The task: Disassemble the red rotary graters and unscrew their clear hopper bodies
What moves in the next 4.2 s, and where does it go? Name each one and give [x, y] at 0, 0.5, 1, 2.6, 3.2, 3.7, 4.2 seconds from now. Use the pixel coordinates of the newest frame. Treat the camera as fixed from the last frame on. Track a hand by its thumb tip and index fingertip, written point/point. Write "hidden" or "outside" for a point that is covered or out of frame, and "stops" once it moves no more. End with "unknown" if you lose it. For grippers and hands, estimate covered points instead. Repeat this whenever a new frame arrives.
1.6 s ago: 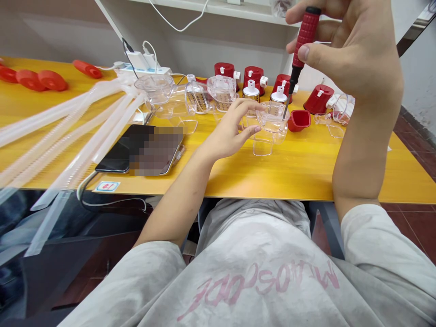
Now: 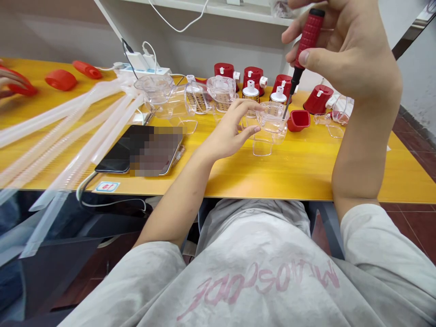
red and black screwdriver: [302, 57] [301, 56] [302, 57] [333, 40] [308, 84] [310, 81] [317, 72]
right hand: [293, 71]/[292, 5] [292, 65]/[290, 0] [296, 68]/outside [334, 29]/outside [296, 85]/[296, 75] [295, 85]/[300, 74] [309, 75]/[307, 60]

